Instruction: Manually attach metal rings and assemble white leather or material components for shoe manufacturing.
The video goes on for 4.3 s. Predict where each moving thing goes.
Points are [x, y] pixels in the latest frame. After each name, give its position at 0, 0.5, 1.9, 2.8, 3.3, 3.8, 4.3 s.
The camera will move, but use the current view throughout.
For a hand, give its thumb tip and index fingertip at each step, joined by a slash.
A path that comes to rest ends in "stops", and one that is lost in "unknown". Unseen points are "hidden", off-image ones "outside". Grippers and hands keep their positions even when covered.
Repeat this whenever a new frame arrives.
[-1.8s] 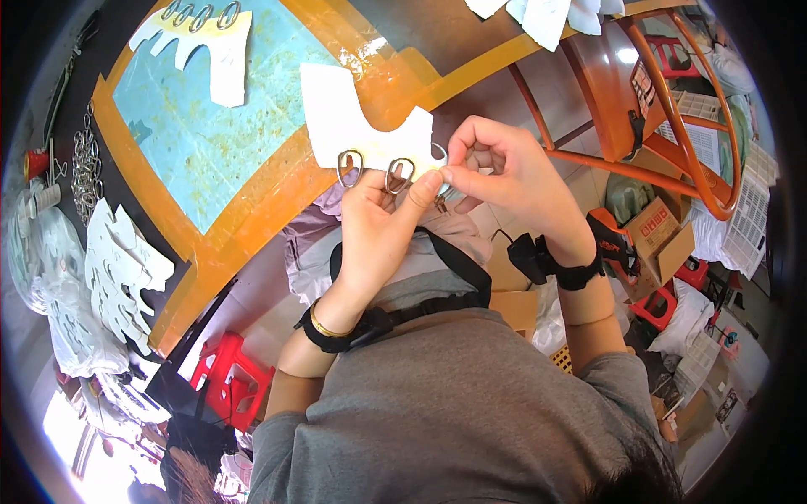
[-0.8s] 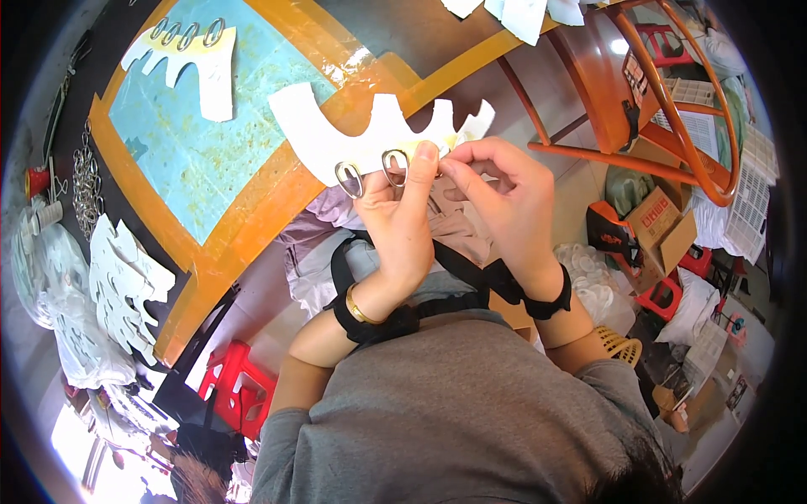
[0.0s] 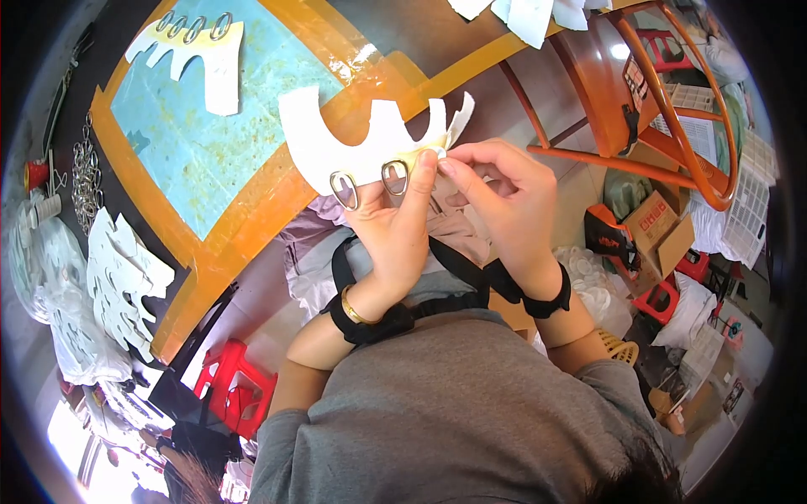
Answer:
white leather shoe piece with metal rings: [386, 150] [388, 153] [386, 143] [379, 131] [374, 134] [371, 142] [378, 149]
left hand: [424, 158]/[417, 146] [431, 172]/[419, 158] [430, 161]/[410, 148] [416, 153]/[413, 149] [406, 152]/[402, 149] [410, 169]/[403, 158] [430, 188]/[406, 157]
right hand: [451, 164]/[452, 154] [458, 177]/[468, 169] [442, 182]/[442, 191] [448, 178]/[455, 193] [440, 177]/[455, 187] [441, 173]/[471, 163] [453, 171]/[478, 158]

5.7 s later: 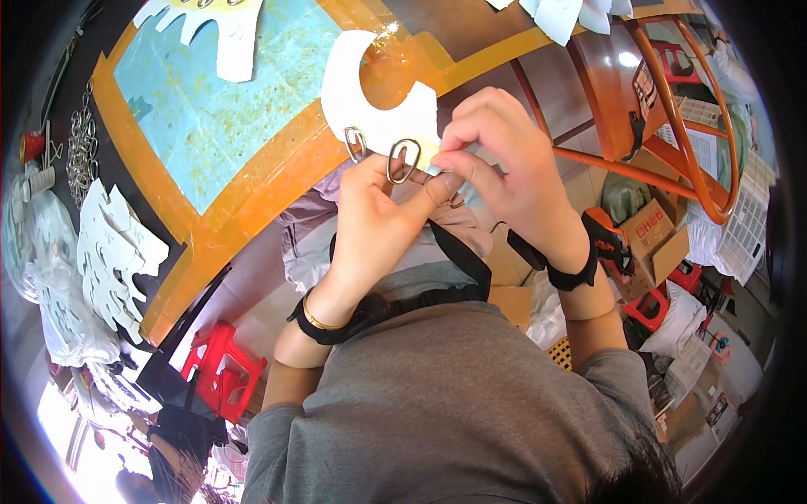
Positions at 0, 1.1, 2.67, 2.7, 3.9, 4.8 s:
white leather shoe piece with metal rings: [406, 131] [396, 134] [399, 139] [399, 139] [404, 148] [395, 175]
left hand: [450, 181]/[443, 166] [441, 163]/[433, 137] [437, 155]/[428, 132] [437, 155]/[428, 129] [439, 181]/[408, 145] [406, 275]/[351, 210]
right hand: [442, 159]/[460, 142] [452, 153]/[465, 148] [469, 166]/[476, 168] [468, 166]/[475, 168] [454, 187]/[459, 167] [423, 205]/[421, 186]

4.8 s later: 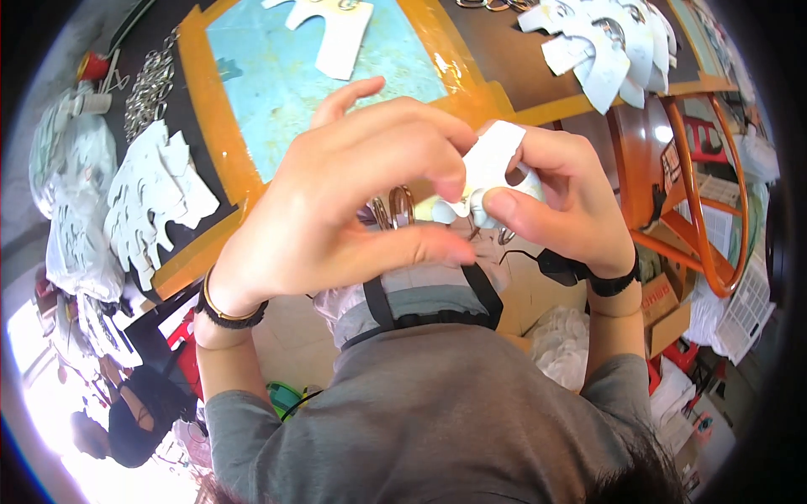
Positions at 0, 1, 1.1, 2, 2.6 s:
white leather shoe piece with metal rings: [469, 180] [420, 177] [417, 172] [393, 153] [396, 114]
left hand: [459, 260]/[434, 197] [407, 197]/[354, 152] [405, 197]/[350, 148] [392, 179]/[358, 139] [396, 127]/[392, 95]
right hand: [484, 207]/[483, 195] [448, 187]/[462, 188] [446, 178]/[457, 181] [430, 153]/[441, 91] [453, 105]/[449, 75]

